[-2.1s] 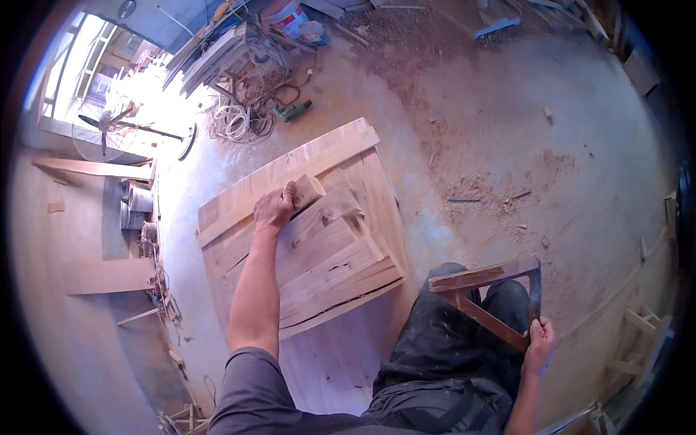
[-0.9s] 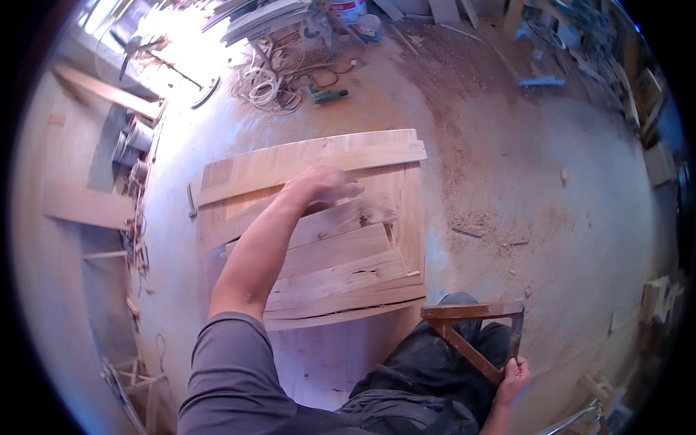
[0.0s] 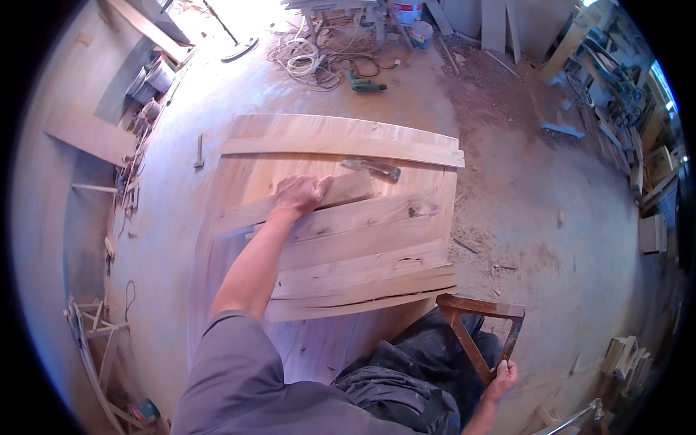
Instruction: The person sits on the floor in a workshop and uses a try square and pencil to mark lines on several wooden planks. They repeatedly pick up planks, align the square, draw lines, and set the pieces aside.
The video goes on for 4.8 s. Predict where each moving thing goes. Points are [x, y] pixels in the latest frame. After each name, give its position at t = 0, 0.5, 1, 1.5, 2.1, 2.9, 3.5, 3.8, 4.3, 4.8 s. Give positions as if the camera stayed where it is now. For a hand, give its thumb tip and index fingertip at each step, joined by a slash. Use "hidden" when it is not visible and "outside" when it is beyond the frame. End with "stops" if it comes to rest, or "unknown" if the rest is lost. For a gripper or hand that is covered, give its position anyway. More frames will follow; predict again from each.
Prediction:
wooden triangular try square: [486, 328] [498, 335] [534, 323] [525, 285] [519, 312] [527, 336] [531, 298] [552, 367] [472, 424] outside
red carpenter's pencil: hidden hidden hidden [488, 322] [450, 325] [475, 337] [494, 311] [521, 368] [466, 427] outside
short wooden plank: [294, 203] [295, 205] [294, 202] [320, 196] [330, 198] [321, 199] hidden hidden hidden hidden
left hand: [331, 179]/[317, 194] [325, 187]/[307, 198] [217, 215]/[214, 217] [250, 195]/[249, 208] [287, 194]/[275, 206] [380, 296]/[396, 268] [343, 295]/[364, 258] [360, 294]/[376, 257] [414, 295]/[443, 275] outside
right hand: [503, 361]/[499, 362] [516, 368]/[512, 368] [529, 362]/[524, 366] [508, 325]/[498, 325] [482, 325]/[466, 330] [500, 343]/[489, 346] [502, 311]/[496, 315] [523, 375]/[519, 377] outside outside

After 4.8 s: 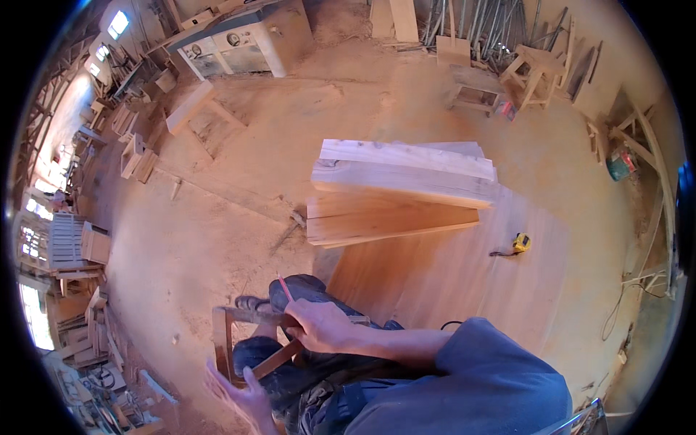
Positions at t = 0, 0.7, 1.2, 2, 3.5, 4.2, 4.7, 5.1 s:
wooden triangular try square: [261, 335] [297, 357] [308, 355] [301, 353] [327, 342] [337, 336] [328, 309] [327, 305]
red carpenter's pencil: [287, 291] [408, 170] [421, 201] [276, 168] hidden [378, 269] [375, 253] [373, 265]
wooden plank with a cracked knot at one end: [402, 179] [400, 179] [394, 207] [294, 209] [305, 269] [317, 301] [306, 294] [305, 296]
left hand: [240, 369]/[207, 363] [275, 377]/[253, 371] [284, 376]/[263, 370] [284, 367]/[261, 363] [285, 348]/[250, 301] [307, 352]/[287, 328] [303, 324]/[287, 305] [313, 322]/[294, 305]
right hand: [291, 330]/[292, 314] [396, 199]/[396, 173] [405, 242]/[401, 210] [315, 223]/[305, 180] [339, 292]/[319, 269] [387, 293]/[378, 280] [370, 295]/[371, 250] [367, 290]/[365, 271]

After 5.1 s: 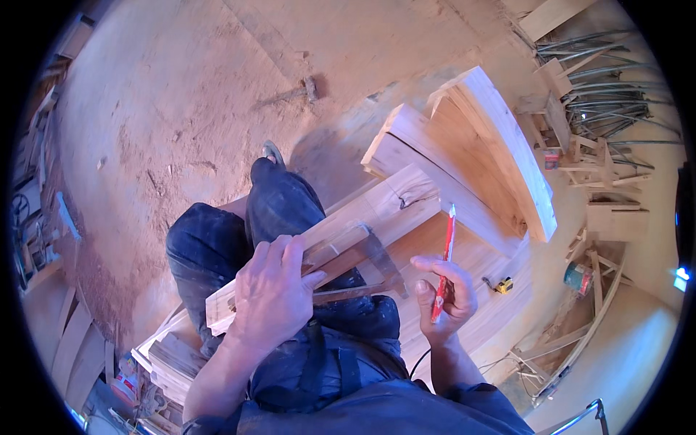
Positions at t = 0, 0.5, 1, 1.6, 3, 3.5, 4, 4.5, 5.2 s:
wooden triangular try square: [350, 266] [364, 259] [364, 260] [362, 260] [386, 252] [393, 247] stops
red carpenter's pencil: [445, 263] [423, 272] [441, 272] [436, 264] [467, 270] [467, 265] [463, 261] [469, 263] [458, 254]
left hand: [315, 276]/[302, 241] [320, 274]/[309, 240] [319, 271]/[306, 240] [314, 270]/[302, 242] [335, 259]/[318, 227] [338, 262]/[329, 226] [337, 260]/[326, 228] stops
right hand: [416, 283]/[432, 264] [423, 301]/[422, 274] [434, 297]/[431, 273] [427, 287]/[420, 260] [448, 290]/[453, 272] [458, 288]/[458, 262] [449, 286]/[453, 260] [456, 287]/[457, 262] [443, 278]/[445, 254]

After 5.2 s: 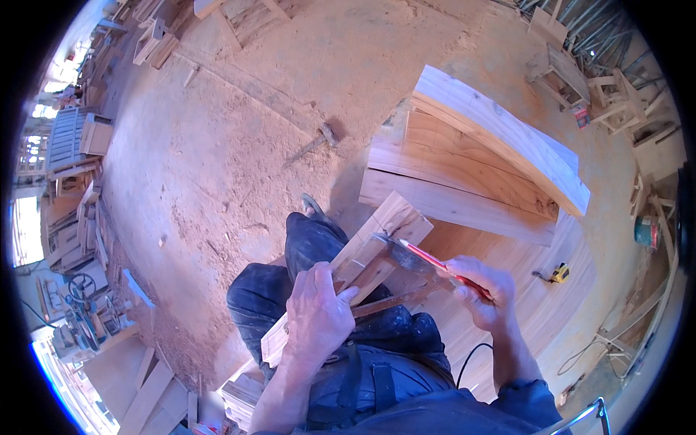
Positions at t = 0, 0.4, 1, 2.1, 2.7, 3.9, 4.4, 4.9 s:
wooden triangular try square: [389, 272] [387, 272] [390, 281] [474, 320] [450, 342] stops
red carpenter's pencil: [444, 268] [445, 267] [456, 245] [512, 314] stops
wooden plank with a cracked knot at one end: [348, 272] [347, 274] [348, 272] [336, 289] [218, 321] [206, 318] [210, 314] [211, 308]
left hand: [350, 291]/[332, 268] [348, 289]/[331, 267] [344, 288]/[326, 269] [347, 308]/[318, 234] [183, 387]/[132, 356] [166, 352]/[152, 337] [160, 343]/[140, 329] [159, 330]/[145, 287]
right hand: [452, 291]/[448, 267] [457, 285]/[452, 265] [451, 279]/[447, 258] [433, 315]/[460, 274] [255, 331]/[243, 282] [267, 341]/[247, 311] [270, 335]/[251, 301] [269, 339]/[248, 302]

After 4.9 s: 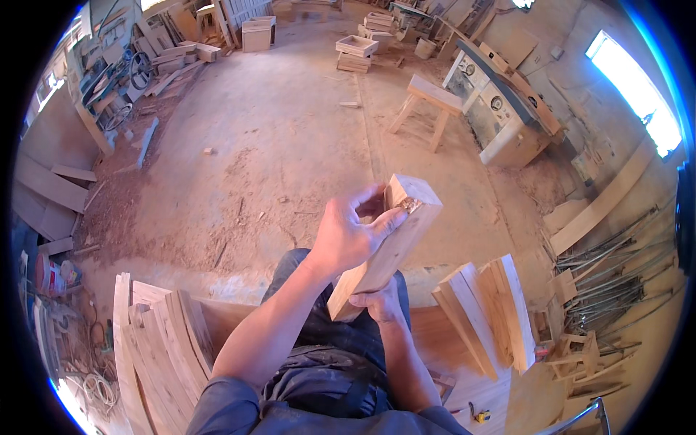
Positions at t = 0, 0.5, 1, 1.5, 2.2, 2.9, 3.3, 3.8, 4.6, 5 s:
wooden plank with a cracked knot at one end: [386, 245] [418, 240] [401, 261] [355, 267] [291, 277] [198, 323] [140, 352] [146, 359] [160, 331] [159, 341]
left hand: [400, 217]/[384, 190] [366, 318]/[348, 271] [331, 307]/[314, 270] [299, 318]/[284, 280] [278, 313]/[267, 274] [207, 338]/[177, 316] [156, 376]/[124, 367] [163, 377]/[132, 370] [169, 348]/[147, 318] [294, 343]/[296, 318]
right hand: [350, 299]/[357, 267] [416, 267]/[398, 234] [442, 249]/[420, 230] [393, 255]/[375, 245] [297, 278]/[295, 281] [304, 284]/[299, 279] [305, 280]/[300, 276] [305, 285]/[298, 281] [383, 313]/[380, 307] [434, 352]/[437, 346]

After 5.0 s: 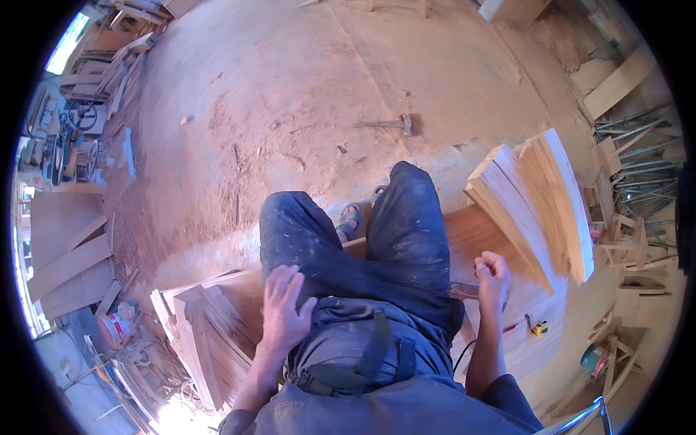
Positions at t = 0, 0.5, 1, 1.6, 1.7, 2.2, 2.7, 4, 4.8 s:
wooden plank with a cracked knot at one end: [198, 343] [198, 343] [198, 343] [198, 343] [198, 343] [198, 343] [198, 343] [208, 350] [213, 346]
small wood chip: hidden hidden hidden [368, 170] [367, 175] [338, 154] [260, 155] [206, 295] [207, 296]
left hand: [310, 302]/[300, 276] [315, 289]/[308, 261] [319, 247]/[304, 217] [297, 222]/[289, 204] [298, 233]/[287, 215] [294, 206]/[288, 197] [252, 176]/[252, 170] [194, 331]/[180, 326] [206, 316]/[188, 312]
right hand: [480, 265]/[483, 257] [467, 256]/[469, 245] [365, 147]/[363, 144] [362, 181]/[363, 174] [360, 184]/[362, 179] [340, 154]/[339, 154] [274, 150]/[269, 151] [207, 303]/[200, 285] [204, 297]/[204, 286]

